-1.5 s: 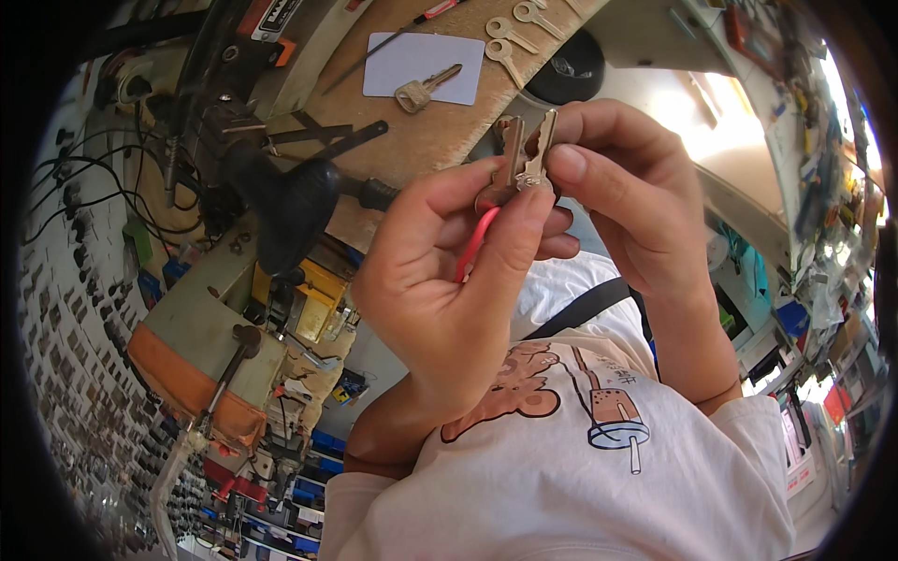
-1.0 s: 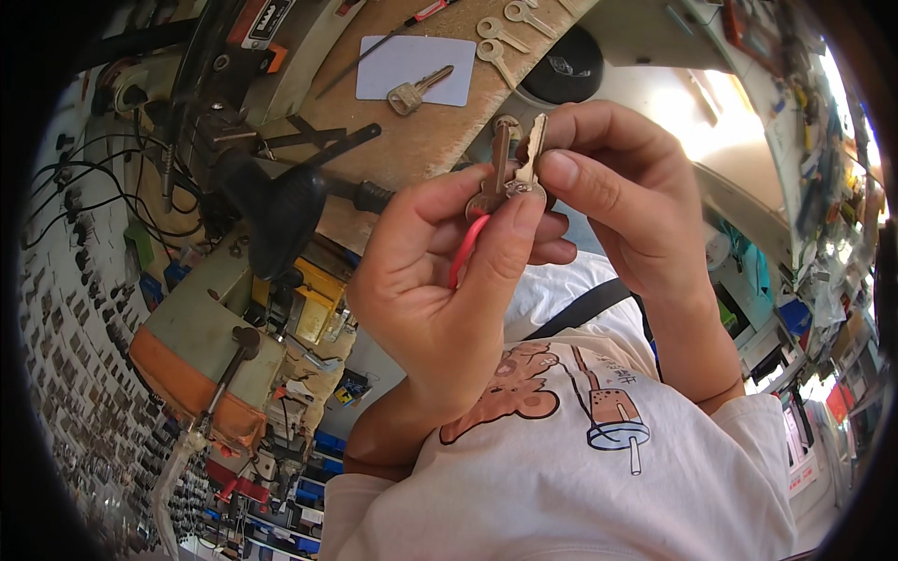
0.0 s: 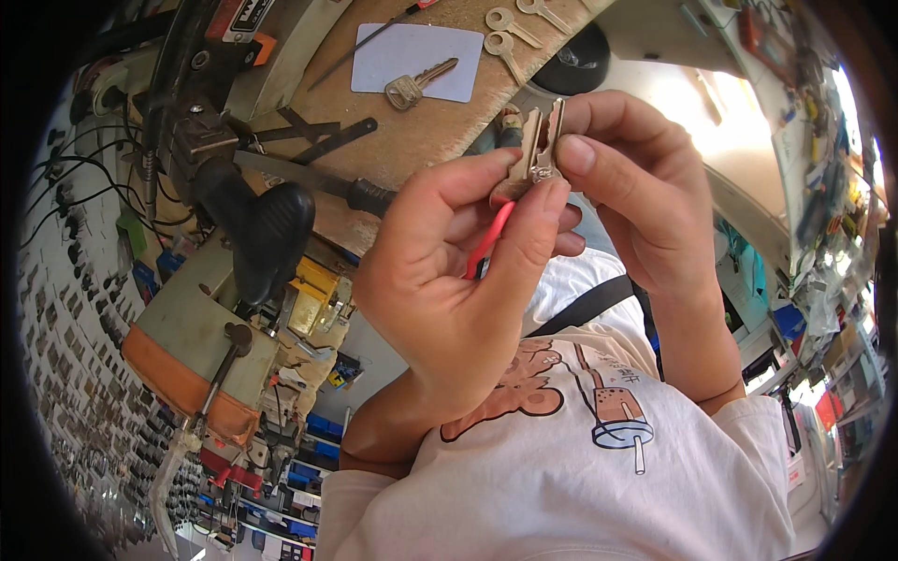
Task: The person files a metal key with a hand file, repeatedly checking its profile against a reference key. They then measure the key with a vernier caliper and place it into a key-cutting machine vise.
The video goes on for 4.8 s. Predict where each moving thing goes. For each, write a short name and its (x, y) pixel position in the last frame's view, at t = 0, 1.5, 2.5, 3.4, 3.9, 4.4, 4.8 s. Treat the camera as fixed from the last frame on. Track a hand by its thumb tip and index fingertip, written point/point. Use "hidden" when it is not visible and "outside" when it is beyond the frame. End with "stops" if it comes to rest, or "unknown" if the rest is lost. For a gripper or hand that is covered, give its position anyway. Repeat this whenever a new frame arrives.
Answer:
silver key: (549, 143) (821, 226) (529, 251) (383, 247) (390, 239) stops
key on a red cord loop: (519, 171) (795, 211) (420, 68) stops
flat hand file with black and orange handle: (320, 180) (320, 180) (320, 180) (321, 178) (415, 244) (420, 247) (380, 221)
left hand: (539, 183)/(517, 151) (813, 249)/(800, 210) (496, 255)/(476, 216) (384, 252)/(379, 249) (395, 243)/(388, 247) (392, 255)/(386, 260) (393, 261)/(386, 263)
right hand: (572, 151)/(541, 121) (842, 242)/(829, 205) (557, 237)/(549, 222) (387, 195)/(370, 152) (495, 282)/(463, 257) (500, 291)/(461, 271) (470, 265)/(428, 241)

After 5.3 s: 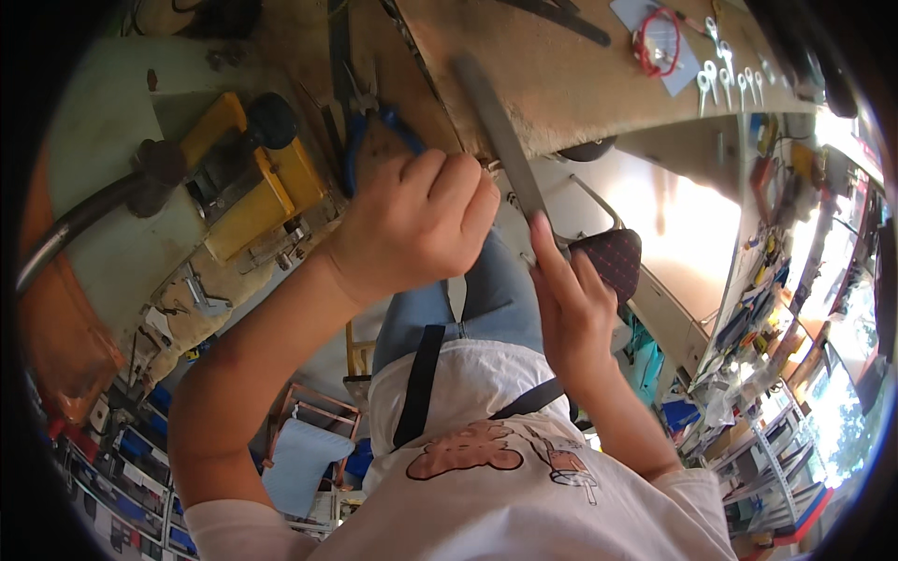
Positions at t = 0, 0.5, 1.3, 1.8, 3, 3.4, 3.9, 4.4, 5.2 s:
silver key: (490, 165) (481, 162) (492, 160) (492, 168) (484, 162) (484, 157) (486, 152) (554, 320) (566, 395)
flat hand file with black and orange handle: (514, 161) (494, 139) (544, 169) (520, 171) (477, 119) (502, 143) (509, 130) (658, 219) (722, 367)
left hand: (456, 197)/(452, 200) (453, 200)/(452, 196) (448, 194)/(446, 198) (451, 196)/(459, 183) (452, 186)/(451, 191) (458, 190)/(455, 190) (448, 187)/(448, 186) (538, 317)/(526, 382) (556, 383)/(531, 462)
right hand: (524, 268)/(523, 217) (519, 257)/(517, 203) (554, 291)/(566, 241) (537, 279)/(542, 227) (542, 237)/(529, 184) (542, 247)/(534, 194) (557, 242)/(551, 190) (618, 325)/(635, 235) (625, 429)/(683, 289)

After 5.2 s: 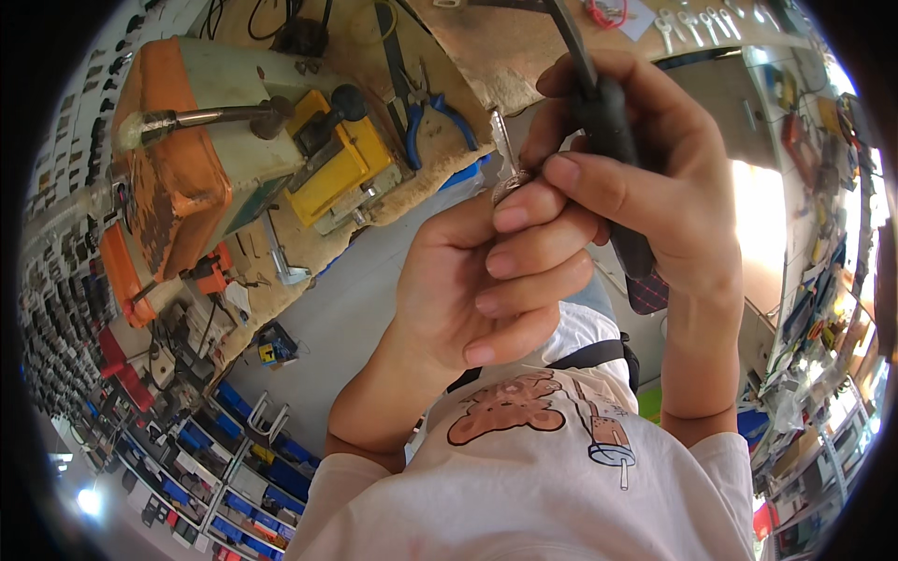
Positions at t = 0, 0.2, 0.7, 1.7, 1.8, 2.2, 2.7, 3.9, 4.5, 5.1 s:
silver key: (505, 154) (505, 158) (554, 207) (492, 117) (495, 117) (498, 117) (505, 115) hidden (692, 118) (593, 67)
key on a red cord loop: (608, 13) (608, 13) (608, 13) (608, 13) (608, 13) (608, 13) (608, 13) (608, 13) (608, 13) outside
flat hand file with black and orange handle: (592, 91) (591, 94) (604, 76) (518, 116) (523, 116) (518, 113) (500, 82) outside (535, 13) (535, 13)
left hand: (508, 162)/(492, 214) (511, 167)/(496, 219) (539, 187)/(539, 241) (487, 125)/(477, 117) (490, 125)/(480, 116) (492, 137)/(491, 121) (493, 136)/(491, 123) (457, 157)/(453, 149) (691, 128)/(681, 123) (602, 75)/(592, 75)
right hand: (558, 172)/(550, 70) (563, 175)/(551, 66) (539, 151)/(544, 32) (559, 198)/(547, 148) (559, 198)/(549, 150) (554, 204)/(537, 152) (549, 180)/(528, 127) (570, 39)/(565, 4) (713, 107)/(704, 92) outside

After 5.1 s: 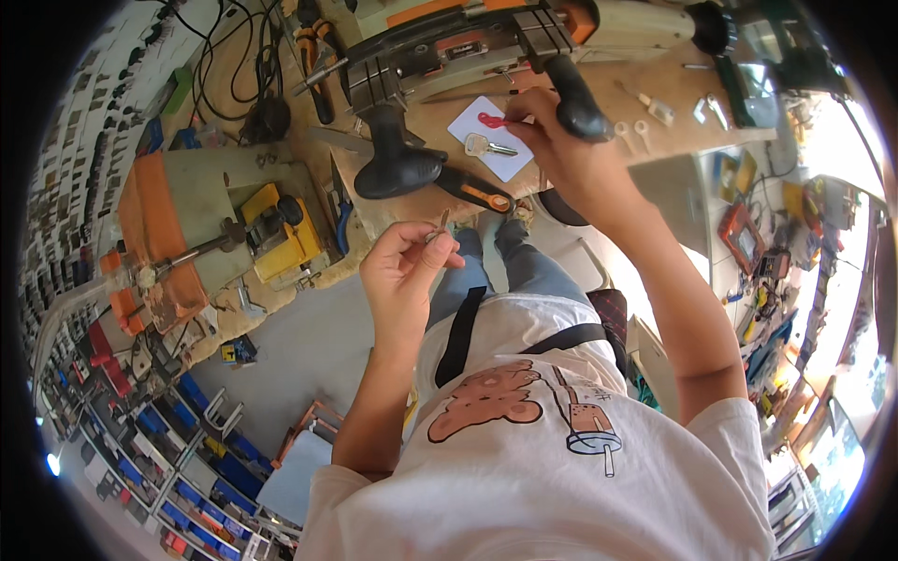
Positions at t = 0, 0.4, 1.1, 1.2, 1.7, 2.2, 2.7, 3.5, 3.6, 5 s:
silver key: (441, 227) (528, 197) (687, 288) (691, 268) (579, 339) (315, 372) (225, 373) (191, 356) (192, 357) (194, 347)
key on a red cord loop: (497, 122) (562, 235) (653, 345) (651, 348) (455, 399) (320, 413) (227, 380) (193, 359) (193, 361) (201, 353)
steel vernier caliper: (246, 299) (246, 299) (246, 299) (246, 299) (246, 299) (246, 299) (246, 299) (246, 299) (246, 299) (239, 249)
left hand: (442, 238)/(441, 232) (526, 210)/(532, 208) (685, 300)/(683, 298) (684, 274)/(684, 283) (571, 357)/(571, 346) (275, 411)/(270, 403) (227, 383)/(230, 371) (189, 360)/(193, 351) (190, 361)/(193, 352) (196, 354)/(199, 352)
right hand: (515, 136)/(520, 129) (623, 265)/(613, 248) (640, 386)/(646, 382) (646, 364)/(664, 354) (532, 339)/(550, 310) (305, 403)/(301, 381) (227, 386)/(228, 371) (193, 364)/(197, 357) (193, 366)/(196, 359) (249, 241)/(257, 231)

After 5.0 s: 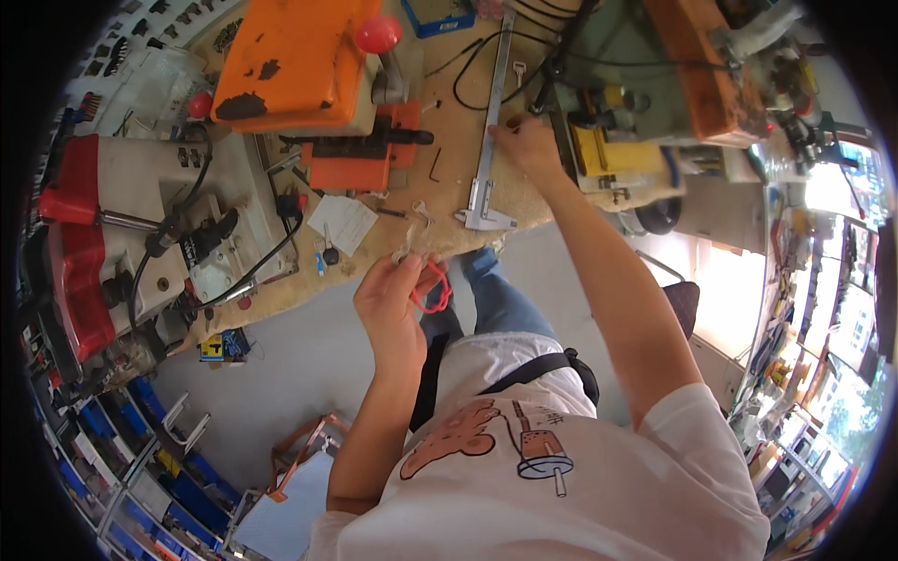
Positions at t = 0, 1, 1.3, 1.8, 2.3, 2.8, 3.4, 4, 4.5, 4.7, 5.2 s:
silver key: (406, 245) (332, 329) (326, 300) (504, 289) (694, 338) (720, 339) (726, 342) (729, 340) (728, 341) (726, 344) (722, 353)
key on a red cord loop: (425, 261) (347, 335) (344, 308) (524, 311) (695, 353) (719, 352) (724, 356) (726, 355) (725, 356) (723, 359) (718, 367)
steel vernier caliper: (491, 133) (453, 229) (473, 271) (673, 336) (714, 349) (707, 336) (727, 349) (720, 344) (726, 345) (725, 346) (718, 355)
left hand: (410, 261)/(416, 259) (335, 339)/(342, 337) (329, 308)/(340, 303) (509, 311)/(517, 310) (690, 354)/(689, 352) (718, 351)/(714, 352) (721, 350)/(718, 354) (724, 346)/(722, 352) (723, 346)/(721, 353) (720, 351)/(719, 355) (717, 356)/(713, 367)
right hand: (502, 132)/(513, 127) (476, 176)/(455, 178) (500, 279)/(471, 245) (673, 338)/(656, 332) (712, 345)/(694, 350) (700, 349)/(686, 342) (718, 369)/(713, 355) (714, 365)/(704, 354) (718, 369)/(712, 350) (716, 371)/(709, 353) (711, 379)/(705, 360)

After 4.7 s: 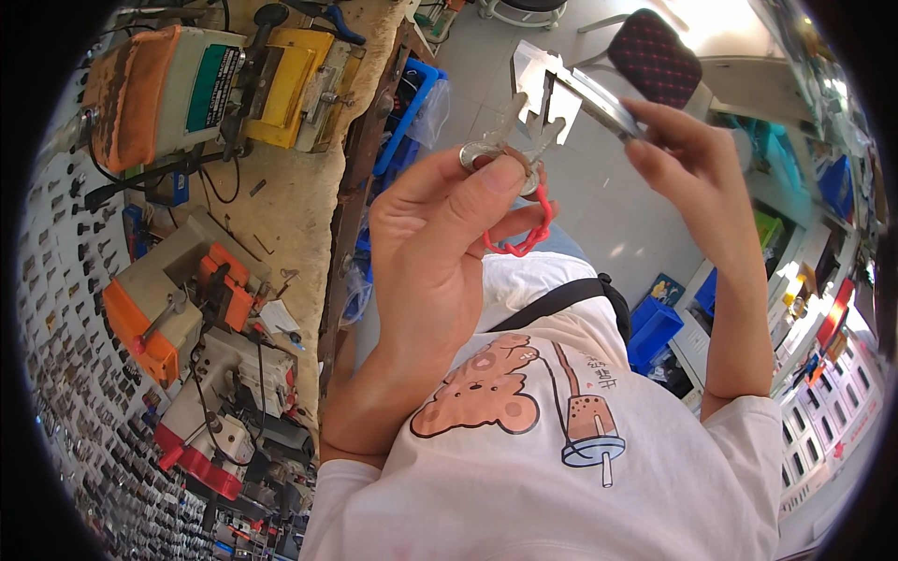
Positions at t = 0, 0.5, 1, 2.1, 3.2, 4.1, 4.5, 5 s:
silver key: (497, 135) (504, 158) (497, 187) (482, 239) (475, 333) (472, 335) (466, 331) (469, 329)
key on a red cord loop: (535, 160) (532, 189) (534, 217) (522, 249) (514, 341) (509, 344) (501, 339) (504, 337)
steel vernier caliper: (591, 95) (589, 121) (590, 143) (590, 154) (609, 207) stops
left hand: (478, 170)/(512, 165) (476, 191)/(526, 196) (492, 223)/(523, 198) (484, 264)/(503, 241) (467, 301)/(504, 312) (456, 293)/(499, 304) (479, 309)/(497, 292) (452, 307)/(498, 294)
right hand: (628, 151)/(618, 115) (629, 174)/(618, 133) (626, 207)/(607, 150) (621, 213)/(630, 171) (657, 284)/(685, 199) (659, 282)/(687, 194) stops

